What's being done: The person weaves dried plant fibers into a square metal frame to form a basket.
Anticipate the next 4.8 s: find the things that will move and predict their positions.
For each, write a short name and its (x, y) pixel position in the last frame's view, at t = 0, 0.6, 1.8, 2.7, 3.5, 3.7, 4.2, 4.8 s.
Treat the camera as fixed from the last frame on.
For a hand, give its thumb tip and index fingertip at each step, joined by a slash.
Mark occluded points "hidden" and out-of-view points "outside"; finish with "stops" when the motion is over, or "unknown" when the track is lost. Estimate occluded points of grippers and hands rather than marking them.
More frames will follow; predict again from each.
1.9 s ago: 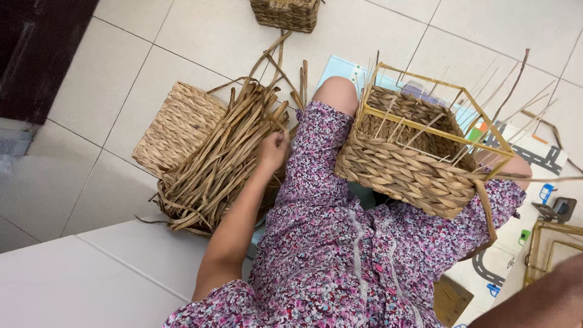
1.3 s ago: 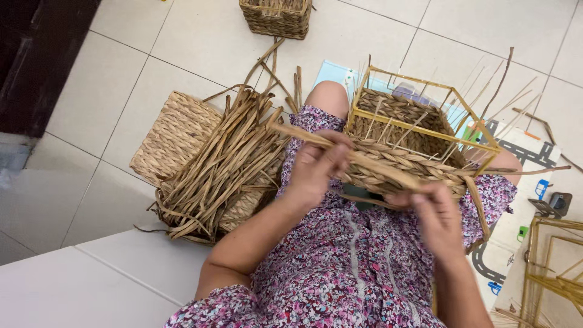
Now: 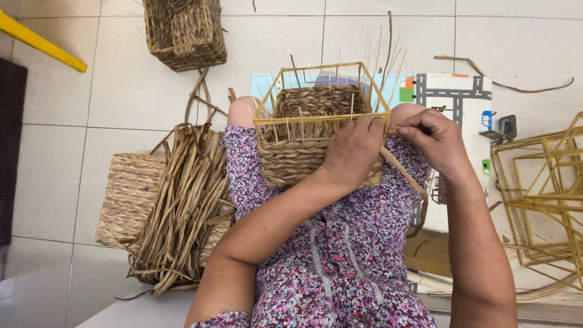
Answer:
partly woven basket on gold metal frame: (319, 129) (320, 129) (319, 127) (368, 144) (373, 138) stops
dried plant fiber strand: (394, 130) (389, 134) (402, 140) (338, 170) (363, 143) (360, 108) (336, 132) (384, 139)
left hand: (376, 137)/(375, 129) (376, 143)/(375, 139) (395, 138)/(393, 131) (289, 149)/(292, 144) (297, 138)/(297, 136) (298, 146)/(296, 140) (299, 137)/(300, 133) (302, 132)/(305, 123)
right hand: (402, 130)/(403, 127) (387, 140)/(389, 131) (405, 136)/(406, 130) (460, 121)/(445, 118) (309, 159)/(307, 152) (311, 144)/(308, 146) (348, 137)/(358, 114) (337, 167)/(340, 158)

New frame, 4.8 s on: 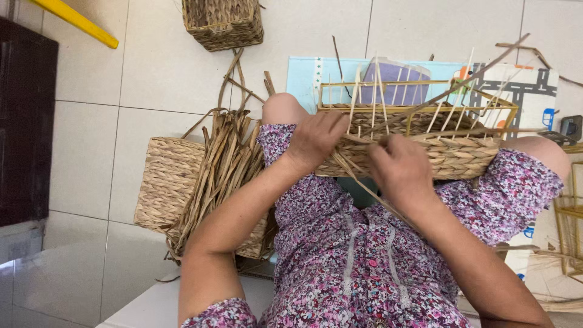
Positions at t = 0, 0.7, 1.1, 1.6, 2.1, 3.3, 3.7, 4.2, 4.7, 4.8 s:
dried plant fiber strand: (424, 137) (435, 140) (435, 184) (451, 187) hidden hidden hidden hidden hidden hidden
left hand: (333, 125)/(337, 115) (340, 134)/(343, 133) (341, 148)/(345, 137) (344, 138)/(346, 133) (352, 131)/(353, 120) (357, 139)/(356, 134) (350, 148)/(352, 141) (348, 155)/(353, 147) (354, 128)/(351, 125) (349, 132)/(350, 131)
right hand: (368, 164)/(373, 154) (369, 144)/(370, 140) (357, 134)/(356, 135) (369, 144)/(368, 128) (364, 157)/(372, 149) (394, 146)/(394, 133) (362, 142)/(361, 138) (358, 142)/(357, 129) (417, 133)/(447, 98) (424, 128)/(436, 109)

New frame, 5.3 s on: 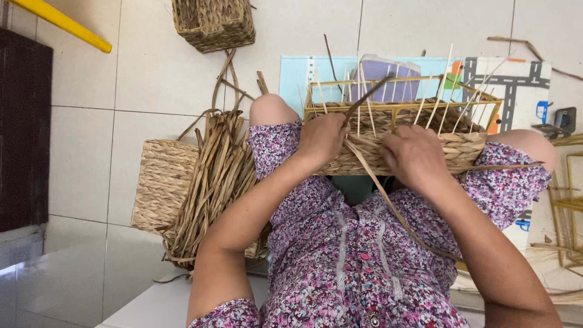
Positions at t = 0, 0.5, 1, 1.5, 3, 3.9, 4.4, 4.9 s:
partly woven basket on gold metal frame: (399, 129) (396, 129) (391, 127) (384, 128) (387, 132) stops
dried plant fiber strand: hidden hidden hidden (210, 152) (325, 149) (429, 186) (447, 179) (459, 169)
left hand: (348, 129)/(341, 133) (347, 131)/(337, 112) (238, 97)/(239, 93) (219, 155)/(215, 155) (304, 138)/(297, 120) (361, 165)/(358, 168) (334, 135)/(335, 124) (335, 151)/(336, 145)
right hand: (382, 149)/(390, 148) (369, 159)/(377, 147) (364, 166)/(373, 150) (364, 166)/(371, 153) (339, 178)/(334, 164) (368, 176)/(368, 164) (365, 150)/(369, 143) (341, 142)/(341, 133)

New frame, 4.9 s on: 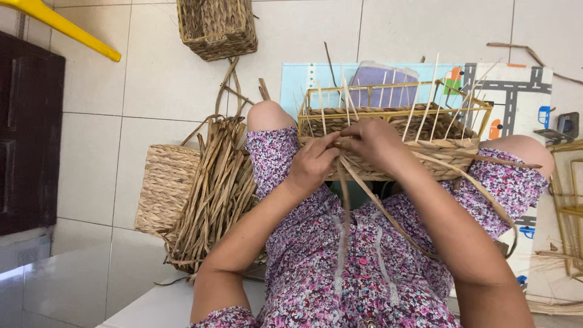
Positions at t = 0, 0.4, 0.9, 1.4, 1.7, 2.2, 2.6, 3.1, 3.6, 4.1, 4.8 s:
dried plant fiber strand: (460, 173) (458, 174) (459, 168) (451, 171) (454, 175) (458, 149) hidden hidden hidden hidden hidden
left hand: (335, 155)/(336, 148) (341, 136)/(339, 130) (346, 138)/(350, 135) (343, 135)/(348, 134) (351, 142)/(355, 136) (348, 144)/(351, 138) (351, 132)/(350, 129) (357, 137)/(352, 133) (362, 143)/(364, 140) (359, 142)/(362, 135) (368, 134)/(363, 138)
right hand: (341, 146)/(341, 136) (347, 147)/(350, 141) (354, 171)/(365, 162) (354, 169)/(356, 160) (374, 138)/(376, 136) (362, 138)/(356, 132) (375, 151)/(368, 144) (369, 147)/(375, 144) (399, 139)/(397, 132) (369, 138)/(364, 127) (396, 150)/(403, 151)

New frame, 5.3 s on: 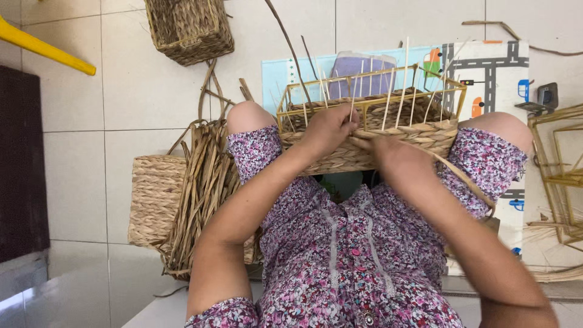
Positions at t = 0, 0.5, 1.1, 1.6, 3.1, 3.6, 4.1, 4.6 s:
partly woven basket on gold metal frame: (368, 122) (368, 123) (364, 120) (364, 118) (354, 121) (353, 119) (350, 122) (354, 118)
left hand: (355, 124)/(355, 119) (362, 130)/(358, 127) (350, 135)/(352, 127) (349, 124)/(351, 123) (347, 117)/(342, 124) (356, 125)/(359, 121) (361, 133)/(362, 131) (355, 131)/(355, 129)
right hand: (378, 154)/(382, 142) (386, 142)/(390, 138) (361, 123)/(361, 111) (370, 109)/(365, 104) (449, 121)/(445, 113) (430, 156)/(431, 160) (410, 121)/(406, 113) (365, 128)/(363, 132)

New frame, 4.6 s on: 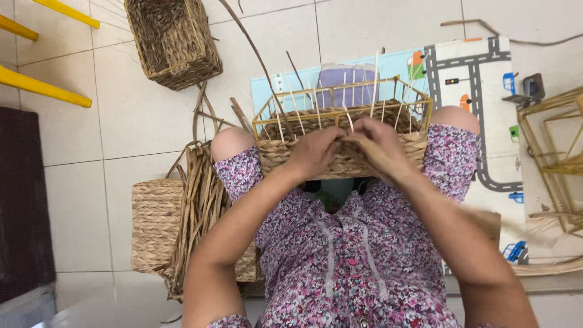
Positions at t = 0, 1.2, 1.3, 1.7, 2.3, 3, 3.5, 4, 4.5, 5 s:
partly woven basket on gold metal frame: (342, 130) (339, 131) (340, 128) (338, 132) (330, 133) (328, 135) (329, 135) (328, 135) stops
left hand: (343, 142)/(344, 140) (359, 130)/(358, 132) (362, 136)/(364, 131) (361, 137)/(359, 135) (358, 133)/(357, 132) (361, 133)/(363, 131) (368, 138)/(363, 139) (369, 137)/(366, 137) (375, 132)/(376, 129) (375, 137)/(373, 136)
right hand: (352, 139)/(352, 142) (377, 160)/(383, 153) (387, 143)/(386, 137) (369, 135)/(368, 137) (381, 144)/(381, 125) (390, 159)/(391, 150) (368, 136)/(367, 134) (399, 138)/(403, 124) (393, 154)/(403, 142) (401, 138)/(407, 132)

